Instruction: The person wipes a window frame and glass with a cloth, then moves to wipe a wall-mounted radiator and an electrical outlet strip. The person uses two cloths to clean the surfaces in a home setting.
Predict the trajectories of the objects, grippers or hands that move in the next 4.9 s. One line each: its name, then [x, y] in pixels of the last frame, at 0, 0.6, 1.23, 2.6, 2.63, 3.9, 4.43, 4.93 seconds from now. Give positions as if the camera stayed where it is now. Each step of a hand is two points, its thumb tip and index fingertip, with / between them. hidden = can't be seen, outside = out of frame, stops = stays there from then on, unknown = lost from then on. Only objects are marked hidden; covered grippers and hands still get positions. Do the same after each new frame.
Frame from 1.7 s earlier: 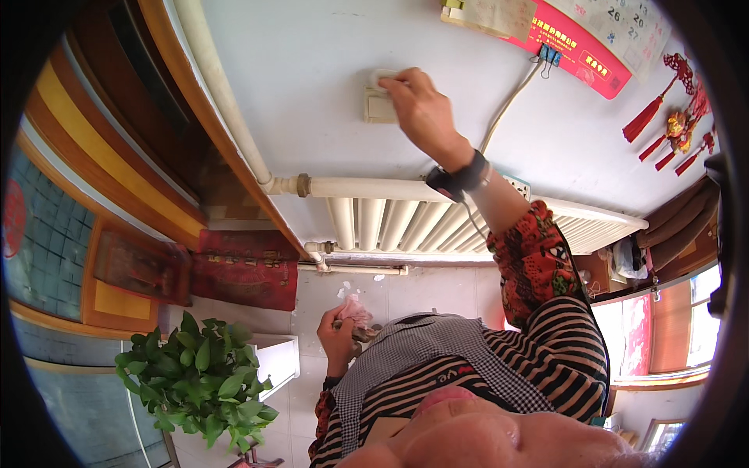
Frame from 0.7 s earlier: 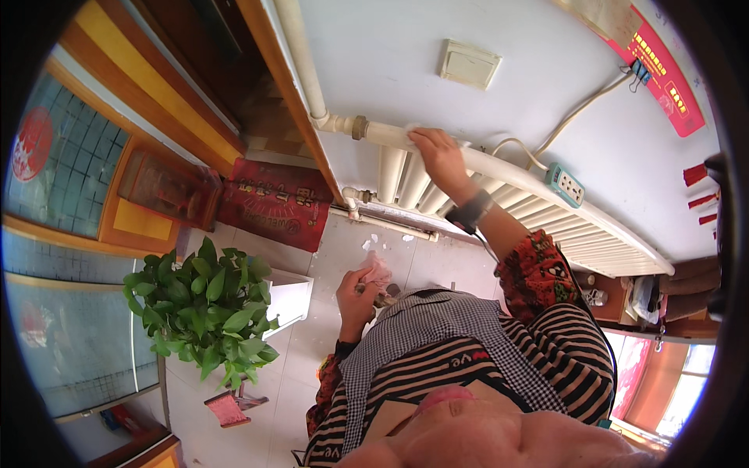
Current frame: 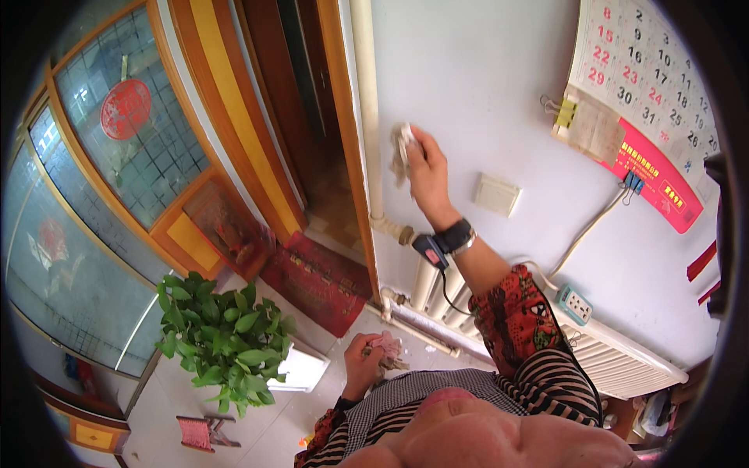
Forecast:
small white wiping cloth: [401, 152] outside [388, 169] [387, 176] [391, 187] [398, 218] [401, 219] [394, 267]
pink cloth bundle: [387, 349] [350, 326] [372, 328] [360, 333] [359, 333] [352, 336] [346, 344] [339, 337]
left hand: [378, 347]/[379, 338] [344, 326]/[345, 315] [365, 327]/[366, 315] [355, 334]/[356, 322] [353, 335]/[355, 323] [350, 342]/[350, 331] [344, 347]/[344, 337] [336, 345]/[337, 335]
right hand: [411, 145]/[408, 131] outside [380, 156]/[381, 154] [378, 193]/[382, 189] [379, 208]/[383, 204] [390, 242]/[393, 243] [392, 242]/[392, 242] [396, 267]/[396, 266]

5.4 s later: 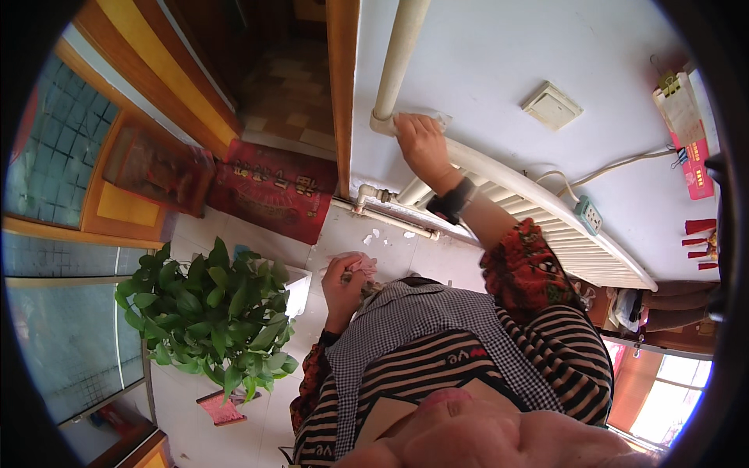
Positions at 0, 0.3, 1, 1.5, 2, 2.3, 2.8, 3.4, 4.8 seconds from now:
small white wiping cloth: [438, 121] [400, 116] [415, 122] [430, 134] [494, 159] [509, 201] [520, 268] [518, 228] [603, 232]
pink cloth bundle: [364, 270] [367, 251] [372, 266] [371, 258] [397, 252] [423, 258] [482, 257] [513, 208] [511, 210]
left hand: [357, 273]/[357, 259] [358, 271]/[358, 258] [365, 271]/[367, 258] [357, 272]/[360, 257] [379, 259]/[382, 246] [403, 260]/[407, 247] [468, 240]/[474, 228] [522, 168]/[524, 160] [516, 169]/[517, 162]
right hand: [401, 132]/[397, 119] [401, 127]/[401, 117] [404, 128]/[404, 123] [440, 140]/[441, 134] [493, 176]/[495, 164] [507, 214]/[511, 202] [530, 264]/[530, 259] [524, 227]/[522, 224] [597, 236]/[601, 230]

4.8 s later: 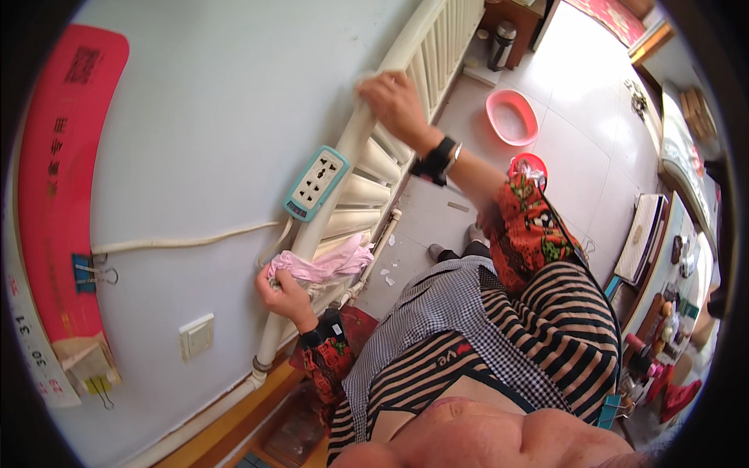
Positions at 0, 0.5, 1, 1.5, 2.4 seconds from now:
small white wiping cloth: [364, 84] [338, 131] [333, 136] [363, 81] [389, 29]
pink cloth bundle: [324, 264] [337, 233] [336, 220] [336, 238] [356, 220]
teal power strip: [316, 183] [316, 183] [277, 202] [284, 195] [301, 191]
left hand: [277, 271]/[270, 265] [320, 226]/[294, 210] [297, 226]/[254, 215] [300, 224]/[259, 210] [305, 222]/[267, 207]
right hand: [369, 96]/[360, 90] [349, 139]/[336, 131] [341, 156]/[330, 149] [367, 103]/[358, 97] [390, 48]/[384, 45]

